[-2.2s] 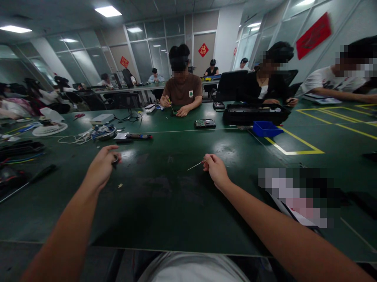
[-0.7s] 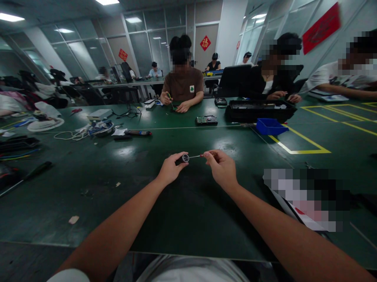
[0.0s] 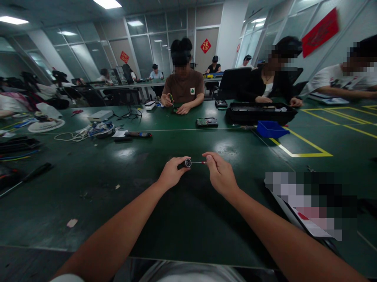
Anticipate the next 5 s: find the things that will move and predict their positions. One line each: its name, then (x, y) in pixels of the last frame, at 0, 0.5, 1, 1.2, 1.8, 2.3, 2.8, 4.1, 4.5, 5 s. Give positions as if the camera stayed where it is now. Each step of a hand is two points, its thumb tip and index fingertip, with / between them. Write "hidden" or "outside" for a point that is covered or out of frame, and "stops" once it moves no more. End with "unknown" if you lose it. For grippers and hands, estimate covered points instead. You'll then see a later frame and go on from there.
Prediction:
right hand: (208, 157)/(203, 155) (213, 150)/(211, 157) (215, 151)/(212, 154) (209, 154)/(209, 159) (210, 156)/(206, 156) (212, 154)/(210, 154) (217, 151)/(214, 154) (212, 155)/(209, 156) stops

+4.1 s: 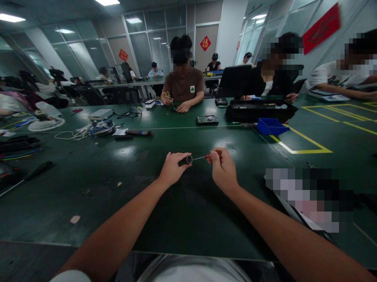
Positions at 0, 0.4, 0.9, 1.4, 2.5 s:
left hand: (190, 164)/(191, 154) (190, 165)/(192, 155) (189, 165)/(192, 156) (186, 160)/(186, 152) (195, 167)/(198, 162)

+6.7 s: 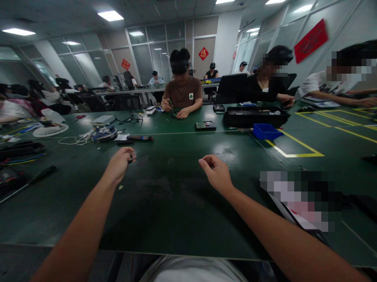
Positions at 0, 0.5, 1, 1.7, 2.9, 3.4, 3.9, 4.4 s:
small black cylinder with silver rim: (130, 158) (182, 160) (183, 163) (183, 163) stops
left hand: (133, 158)/(134, 152) (183, 164)/(186, 157) (187, 167)/(189, 159) (187, 167)/(189, 159) (190, 167)/(191, 159) stops
right hand: (200, 160)/(201, 163) (206, 158)/(204, 156) (202, 160)/(201, 158) (205, 157)/(201, 161) (212, 153)/(209, 156) (210, 156)/(207, 157) (206, 157)/(204, 159) (207, 157)/(203, 156)

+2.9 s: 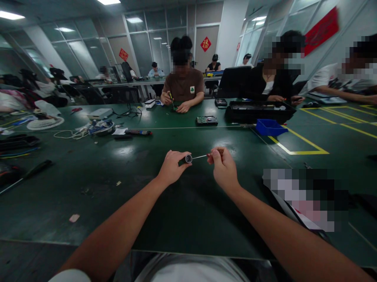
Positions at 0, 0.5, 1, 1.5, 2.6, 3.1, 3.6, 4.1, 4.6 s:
right hand: (214, 149)/(211, 152) (212, 152)/(209, 153) (207, 154)/(205, 156) stops

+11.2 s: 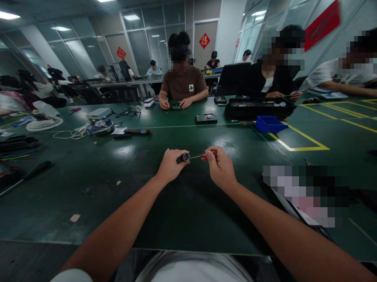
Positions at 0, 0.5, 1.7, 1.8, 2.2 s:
right hand: (207, 152)/(204, 153) (209, 151)/(206, 152) (209, 153)/(204, 149) (208, 153)/(206, 149) (213, 145)/(210, 151)

